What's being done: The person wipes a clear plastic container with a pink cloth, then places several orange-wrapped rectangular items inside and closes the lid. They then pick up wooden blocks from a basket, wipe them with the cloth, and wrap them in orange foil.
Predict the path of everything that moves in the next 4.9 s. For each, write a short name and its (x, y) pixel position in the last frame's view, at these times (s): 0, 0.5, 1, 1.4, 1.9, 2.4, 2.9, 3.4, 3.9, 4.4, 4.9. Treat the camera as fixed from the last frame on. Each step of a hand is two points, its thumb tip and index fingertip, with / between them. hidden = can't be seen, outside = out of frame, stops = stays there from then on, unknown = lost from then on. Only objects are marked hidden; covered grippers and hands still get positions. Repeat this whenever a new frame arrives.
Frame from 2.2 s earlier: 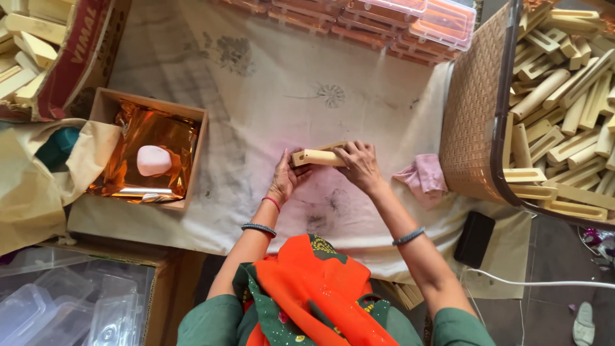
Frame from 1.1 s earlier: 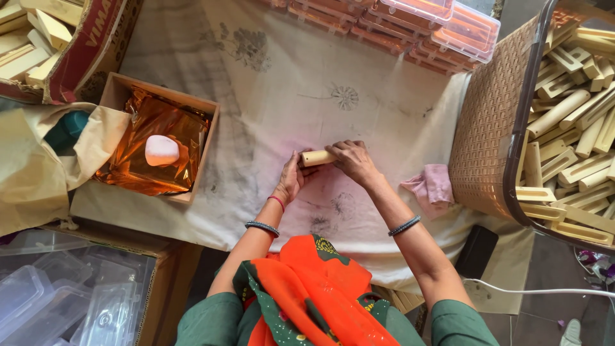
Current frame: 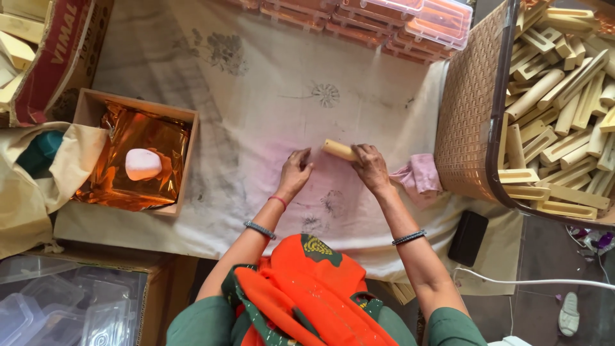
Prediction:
rounded wooden block with a small hole: (346, 152) (356, 141) (352, 148) stops
orange and silver foil sheet: (137, 157) (137, 157) (137, 157) (137, 157) (137, 157) (137, 157) (124, 149) (112, 155) (117, 151) stops
left hand: (313, 164)/(310, 148) (293, 183)/(295, 170) (281, 195)/(281, 185) (130, 168)/(130, 164) (132, 134)/(114, 119) (117, 129)/(118, 124) (111, 138)/(111, 136) (115, 149)/(111, 147) (114, 146)/(109, 145) (113, 145)/(107, 141) (104, 143)/(101, 136)
right hand: (351, 165)/(350, 147) (359, 158)/(369, 133) (362, 183)/(383, 168) (358, 181)/(369, 170) (357, 186)/(366, 175) (358, 186)/(366, 175) (310, 172)/(321, 159) (128, 158)/(114, 138) (139, 151)/(129, 138) (143, 151)/(134, 135) (142, 153)/(136, 146)

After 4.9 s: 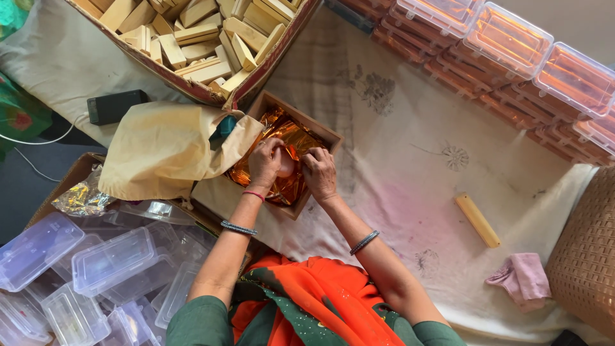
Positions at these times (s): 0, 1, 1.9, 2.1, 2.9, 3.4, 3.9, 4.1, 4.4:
orange and silver foil sheet: (286, 157) (287, 158) (331, 191) (355, 193) (433, 238) (425, 231) (426, 232) (426, 230) (431, 232)
left hand: (279, 147)/(280, 142) (283, 179)/(279, 138) (305, 164)/(293, 141) (334, 170)/(327, 156) (396, 207)/(401, 214) (398, 227)/(397, 218) (401, 222)/(399, 213) (401, 220)/(400, 214) (413, 216)/(417, 201)
right hand: (303, 164)/(302, 157) (305, 158)/(307, 158) (393, 200)/(396, 202) (426, 212)/(427, 207) (433, 279)/(433, 275) (410, 276)/(413, 266) (435, 249)/(456, 235) (421, 241)/(438, 222) (418, 239)/(432, 218)

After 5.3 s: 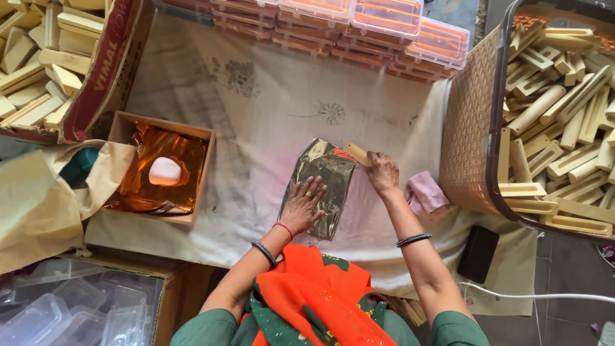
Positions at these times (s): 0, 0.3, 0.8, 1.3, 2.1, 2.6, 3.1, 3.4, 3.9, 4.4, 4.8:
rounded wooden block with a small hole: (365, 159) (360, 155) (326, 166) stops
left hand: (324, 213)/(325, 185) (328, 212)/(327, 185) (323, 208)/(325, 186) (307, 153)/(319, 132) (317, 218)/(324, 203) (316, 223)/(325, 204) (317, 216)/(324, 203) (319, 191)/(322, 168) (315, 192)/(323, 171) (316, 193)/(322, 169) (321, 205)/(324, 169)
right hand: (367, 168)/(368, 154) (360, 171)/(366, 158) (333, 174)/(330, 160) (329, 176)/(329, 160) (330, 177)/(330, 161) (329, 177)/(327, 161) (327, 179)/(327, 163) (325, 180)/(328, 162) (333, 158)/(339, 141) (337, 183)/(338, 162) (340, 181)/(341, 166)

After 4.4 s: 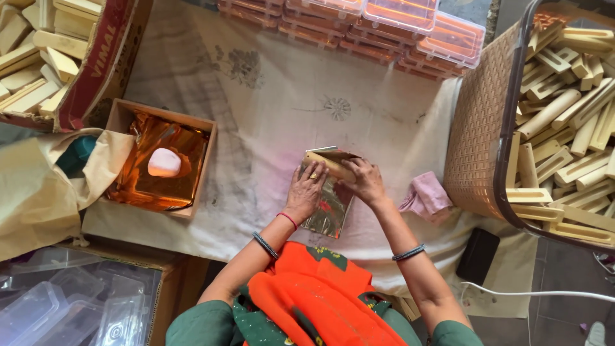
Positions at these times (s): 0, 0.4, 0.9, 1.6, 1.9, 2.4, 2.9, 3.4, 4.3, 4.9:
orange and silver foil sheet: (329, 191) (329, 188) (329, 186) (322, 193) (322, 193) (317, 192) (318, 193) (323, 192) (328, 191) (337, 182)
left hand: (319, 192)/(326, 168) (323, 204)/(328, 168) (316, 193)/(326, 168) (315, 194)/(325, 171) (314, 183)/(318, 171) (306, 156)/(310, 154) (314, 153)/(317, 146) (319, 166)/(323, 152) (317, 167)/(321, 152) (321, 156)/(324, 147)
right hand: (340, 183)/(342, 162) (344, 180)/(344, 165) (338, 155)/(347, 135) (333, 172)/(335, 169) (327, 176)/(331, 175) (327, 175)/(332, 173) (326, 175)/(331, 170) (351, 194)/(353, 193) (353, 174)/(354, 163) (359, 166)/(359, 152)

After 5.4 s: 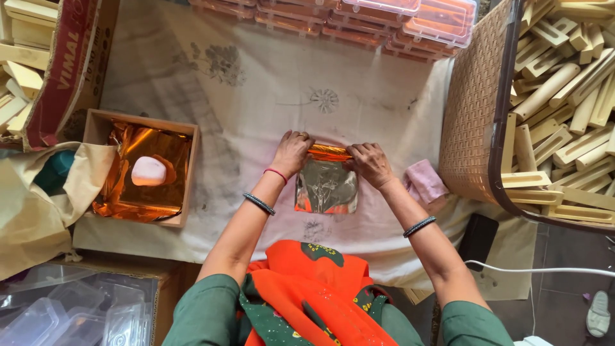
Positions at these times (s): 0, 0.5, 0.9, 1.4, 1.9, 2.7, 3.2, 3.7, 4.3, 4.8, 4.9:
orange and silver foil sheet: (327, 178) (330, 179) (328, 179) (330, 181) (329, 183) (329, 188) (328, 194) (333, 206) (330, 211) (355, 172) (378, 151)
left hand: (310, 156)/(313, 143) (310, 157)/(312, 151) (317, 165)/(313, 141) (312, 165)/(315, 157) (313, 173)/(312, 163) (318, 187)/(314, 175) (315, 190)/(312, 184) (318, 209)/(318, 199) (316, 217)/(315, 204) (300, 191)/(294, 183) (295, 185)/(294, 183)
right hand: (345, 166)/(347, 149) (347, 165)/(345, 145) (344, 167)/(344, 152) (340, 171)/(342, 157) (339, 182)/(343, 167) (338, 184)/(343, 176) (339, 197)/(341, 187) (341, 207)/(340, 196) (344, 215)/(340, 199) (358, 189)/(365, 177) (374, 168)/(383, 157)

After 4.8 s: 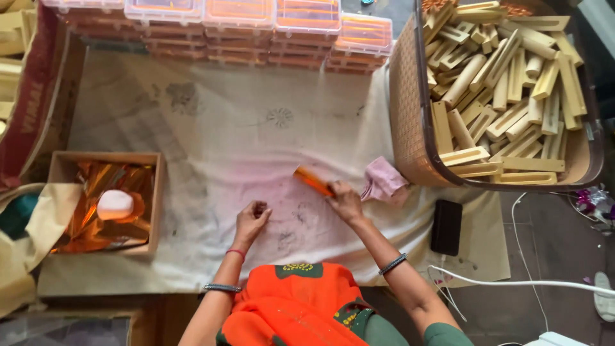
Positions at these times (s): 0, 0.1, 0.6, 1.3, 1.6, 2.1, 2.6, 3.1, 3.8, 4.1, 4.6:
orange and silver foil sheet: (315, 182) (334, 159) (357, 125) (358, 136) stops
flat wooden block: (531, 165) (531, 165) (531, 165) (531, 165) (531, 165) (531, 165) (525, 162) (524, 146) (558, 133) (558, 126) (526, 140)
left hand: (270, 210)/(264, 203) (265, 205)/(265, 203) (261, 201)/(264, 204) (274, 203)/(274, 205) (299, 199)/(301, 205) (289, 194)/(294, 203) stops
right hand: (324, 198)/(328, 186) (336, 175)/(342, 165) (352, 139)/(364, 136) (348, 183)/(376, 168) (358, 197)/(359, 190) (508, 165)/(502, 150) (490, 166)/(491, 156) (498, 145)/(506, 136) (541, 138)/(564, 123) (540, 124)/(548, 126) (510, 155)/(529, 142)

